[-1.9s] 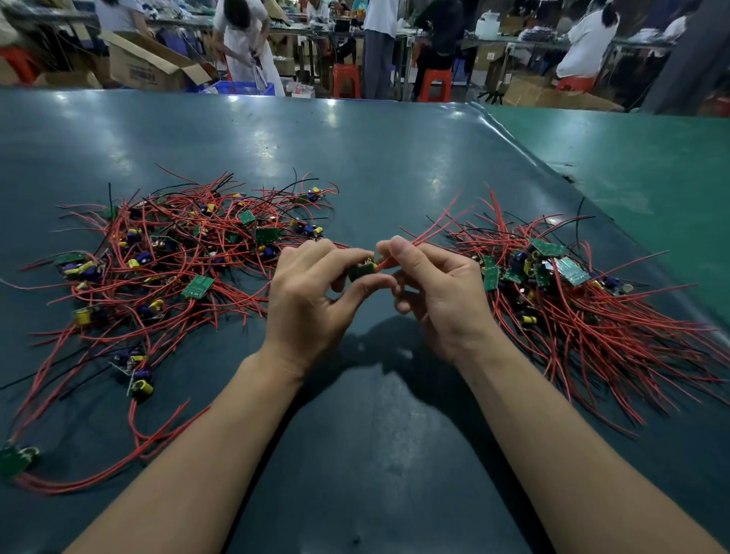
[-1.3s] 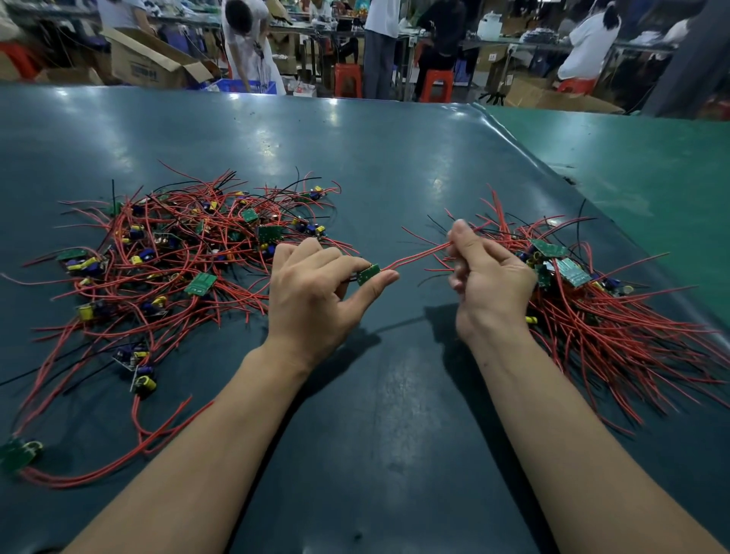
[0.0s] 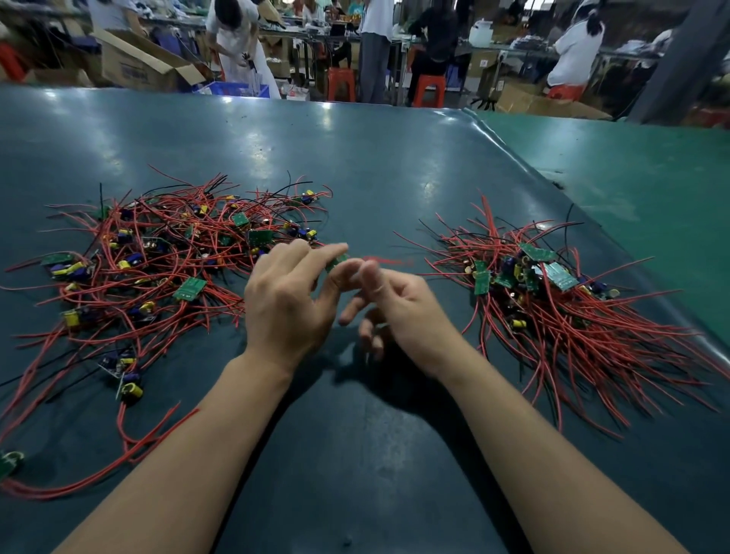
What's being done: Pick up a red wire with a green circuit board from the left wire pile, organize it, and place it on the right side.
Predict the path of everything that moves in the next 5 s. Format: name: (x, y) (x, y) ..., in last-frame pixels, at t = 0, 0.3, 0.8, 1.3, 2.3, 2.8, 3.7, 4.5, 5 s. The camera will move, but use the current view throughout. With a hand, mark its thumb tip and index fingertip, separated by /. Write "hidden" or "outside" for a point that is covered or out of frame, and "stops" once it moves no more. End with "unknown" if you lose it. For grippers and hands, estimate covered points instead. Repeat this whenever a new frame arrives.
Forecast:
green circuit board with red wires: (340, 260) (363, 267) (488, 217) (554, 273) (564, 282) stops
green circuit board with red wires: (189, 289) (189, 289) (189, 289) (208, 270) (244, 234) (374, 259) (353, 274) (364, 271) (366, 274)
left hand: (345, 255)/(338, 246) (353, 258)/(356, 246) (271, 225)/(261, 218) (261, 266)/(240, 245) (257, 230)/(240, 192) (356, 263)/(348, 258) (368, 274)/(370, 273) (356, 264)/(359, 275) (360, 264)/(355, 275)
right hand: (371, 263)/(348, 290) (366, 264)/(360, 284) (498, 219)/(489, 225) (512, 253)/(500, 249) (428, 249)/(409, 243) (375, 259)/(373, 246) (369, 274)/(380, 270) (365, 274)/(356, 261) (427, 232)/(421, 240)

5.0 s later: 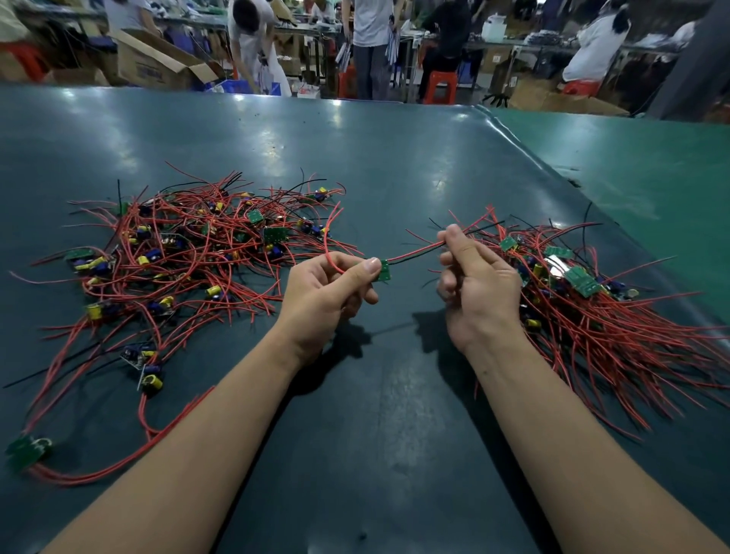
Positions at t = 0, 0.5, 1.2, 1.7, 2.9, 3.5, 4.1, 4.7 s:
green circuit board with red wires: (381, 271) (362, 254) (373, 262) (348, 259) (385, 263) (376, 261) (357, 245) (461, 221)
left hand: (375, 262)/(370, 272) (355, 250)/(354, 261) (365, 258)/(363, 264) (362, 251)/(338, 255) (383, 273)/(371, 255) (378, 268)/(365, 254) (348, 247)/(353, 227) (323, 249)/(324, 215)
right hand: (442, 229)/(436, 238) (483, 223)/(467, 236) (474, 226)/(467, 230) (368, 273)/(365, 246) (479, 229)/(482, 244) (423, 238)/(418, 245) (389, 260)/(395, 248) (455, 224)/(454, 241)

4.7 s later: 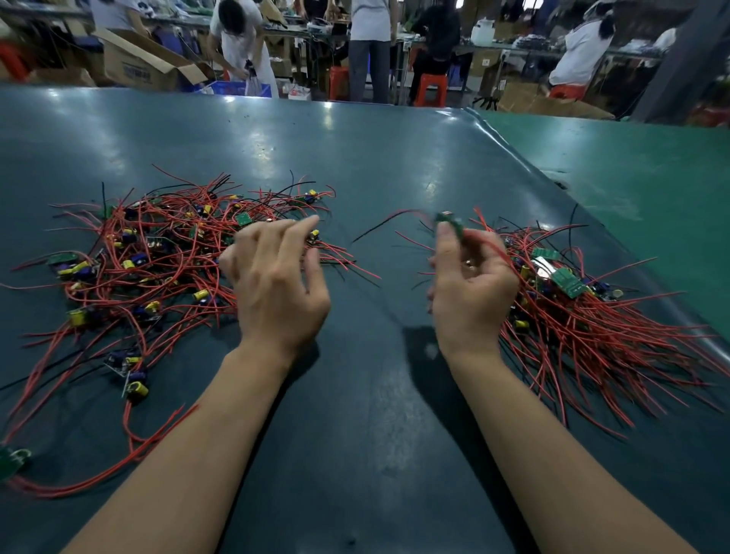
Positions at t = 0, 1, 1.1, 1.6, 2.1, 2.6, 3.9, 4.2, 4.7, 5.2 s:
green circuit board with red wires: (448, 223) (515, 241) stops
green circuit board with red wires: hidden hidden (268, 245) (260, 223) (385, 265) (372, 280) (364, 313) (358, 314) (348, 326) (353, 279)
left hand: (312, 251)/(313, 218) (278, 258)/(265, 218) (272, 264)/(258, 227) (254, 213)/(251, 215) (381, 266)/(367, 273) (365, 272)/(363, 264) (377, 287)/(397, 291) (384, 292)/(386, 312) (374, 303)/(381, 326) (353, 257)/(363, 271)
right hand: (443, 226)/(442, 242) (431, 232)/(404, 274) (431, 233)/(404, 274) (407, 240)/(388, 283) (394, 248)/(389, 253) (379, 276)/(373, 272) (377, 272)/(365, 278) (401, 244)/(404, 261) (419, 244)/(408, 260) (408, 237)/(384, 258)

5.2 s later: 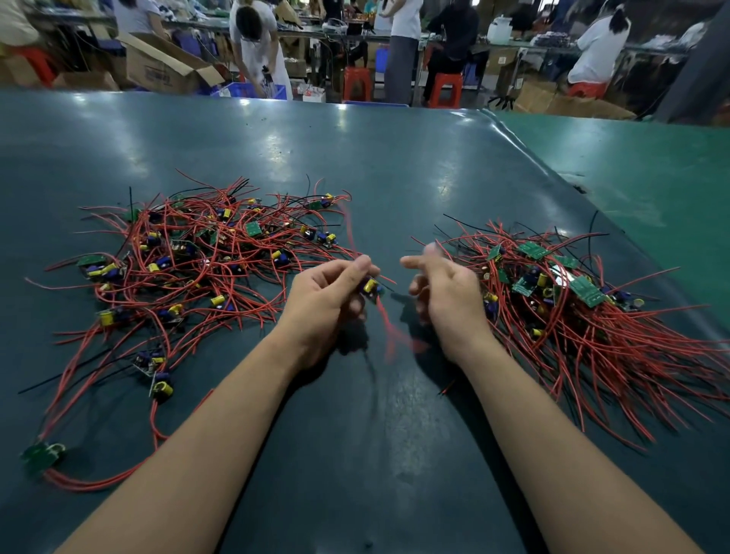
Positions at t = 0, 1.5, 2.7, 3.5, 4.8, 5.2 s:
green circuit board with red wires: (370, 287) (381, 277) (390, 276) (556, 267) stops
left hand: (369, 265)/(379, 278) (378, 286)/(373, 272) (374, 255)/(386, 279) (282, 260)/(272, 244) (276, 268)/(266, 247) (281, 258)/(273, 246)
right hand: (424, 244)/(400, 265) (483, 240)/(454, 254) (378, 283)/(375, 261) (503, 251)/(475, 259) (408, 275)/(398, 295) (405, 274)/(395, 296)

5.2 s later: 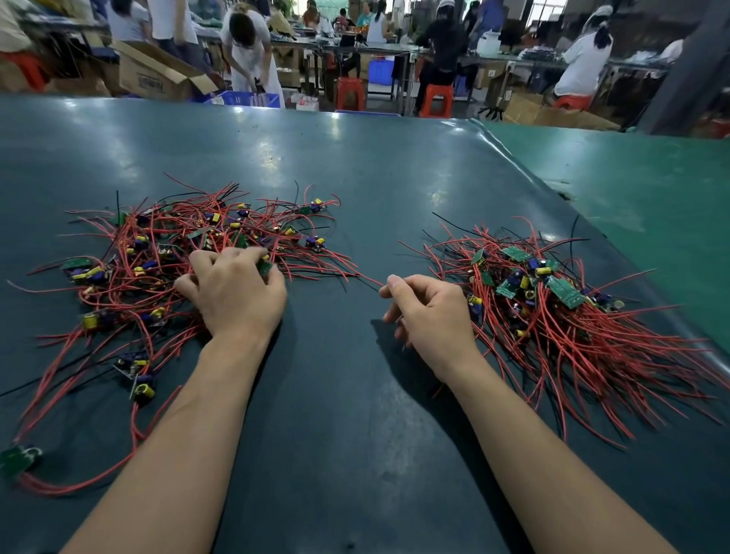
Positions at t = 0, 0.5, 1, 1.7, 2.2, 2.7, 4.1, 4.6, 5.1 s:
green circuit board with red wires: (263, 267) (358, 260) (364, 295) (361, 278) (380, 277) (401, 214) (391, 230) stops
left hand: (269, 261)/(261, 249) (355, 268)/(337, 239) (363, 277)/(371, 266) (337, 264)/(335, 262) (336, 266)/(352, 256) (321, 260)/(333, 245) (329, 286)/(340, 283) unknown
right hand: (392, 276)/(382, 298) (383, 267)/(371, 270) (371, 285)/(369, 284) (387, 274)/(389, 279) (378, 288)/(391, 281) (395, 223)/(410, 220) (274, 190)/(276, 203) (190, 291)/(187, 290) (297, 154)/(294, 160)

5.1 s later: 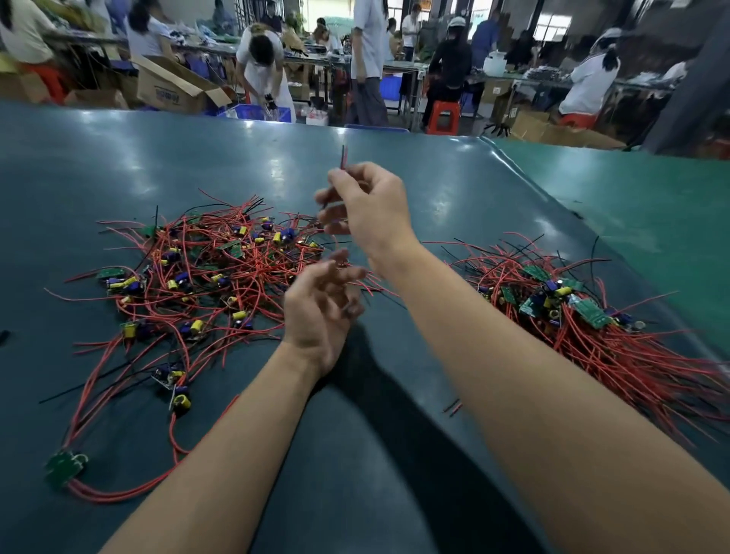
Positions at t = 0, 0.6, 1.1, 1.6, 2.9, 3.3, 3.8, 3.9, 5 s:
green circuit board with red wires: (339, 258) (375, 265) (402, 294) (396, 281) (389, 274) (350, 263) (348, 260) (353, 262) (394, 295)
left hand: (334, 264)/(353, 256) (368, 268)/(365, 256) (409, 306)/(393, 292) (399, 286)/(385, 283) (385, 273)/(373, 273) (347, 249)/(341, 252) (365, 261)/(350, 242) (369, 262)/(352, 243) (407, 307)/(390, 287)
right hand: (333, 173)/(331, 180) (418, 232)/(418, 234) (414, 291)/(408, 297) (471, 263)/(472, 275) (498, 257)/(485, 266) (461, 280)/(453, 281) (495, 283)/(484, 284) (491, 286)/(480, 284) (496, 257)/(486, 266)

